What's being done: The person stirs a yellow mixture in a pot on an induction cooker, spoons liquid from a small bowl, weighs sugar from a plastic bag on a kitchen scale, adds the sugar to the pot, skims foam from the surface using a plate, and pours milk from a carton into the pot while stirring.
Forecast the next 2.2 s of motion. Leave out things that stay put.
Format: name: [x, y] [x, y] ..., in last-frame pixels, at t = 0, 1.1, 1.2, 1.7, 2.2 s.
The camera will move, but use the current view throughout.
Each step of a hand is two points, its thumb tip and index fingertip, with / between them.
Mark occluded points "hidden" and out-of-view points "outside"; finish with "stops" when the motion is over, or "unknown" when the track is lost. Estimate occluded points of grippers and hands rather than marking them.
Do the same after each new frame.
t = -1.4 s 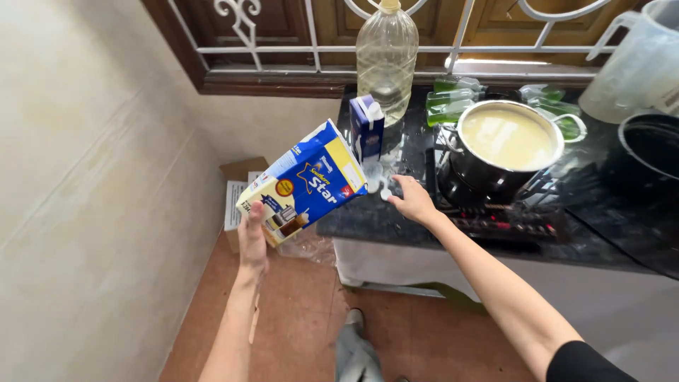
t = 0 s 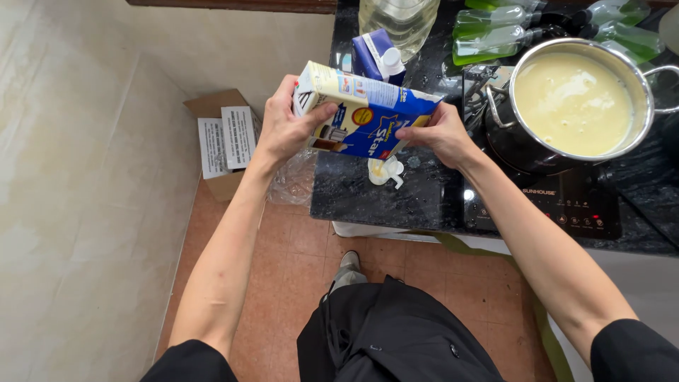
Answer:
blue and cream Golden Star condensed milk carton: [366, 115] [370, 118] [369, 117] [369, 120] [349, 140]
left hand: [337, 107]/[318, 89] [344, 108]/[325, 96] [344, 108]/[325, 96] [343, 111]/[327, 99] [311, 141]/[307, 134]
right hand: [400, 135]/[397, 113] [404, 133]/[403, 116] [403, 133]/[403, 116] [404, 136]/[404, 116] [417, 172]/[423, 137]

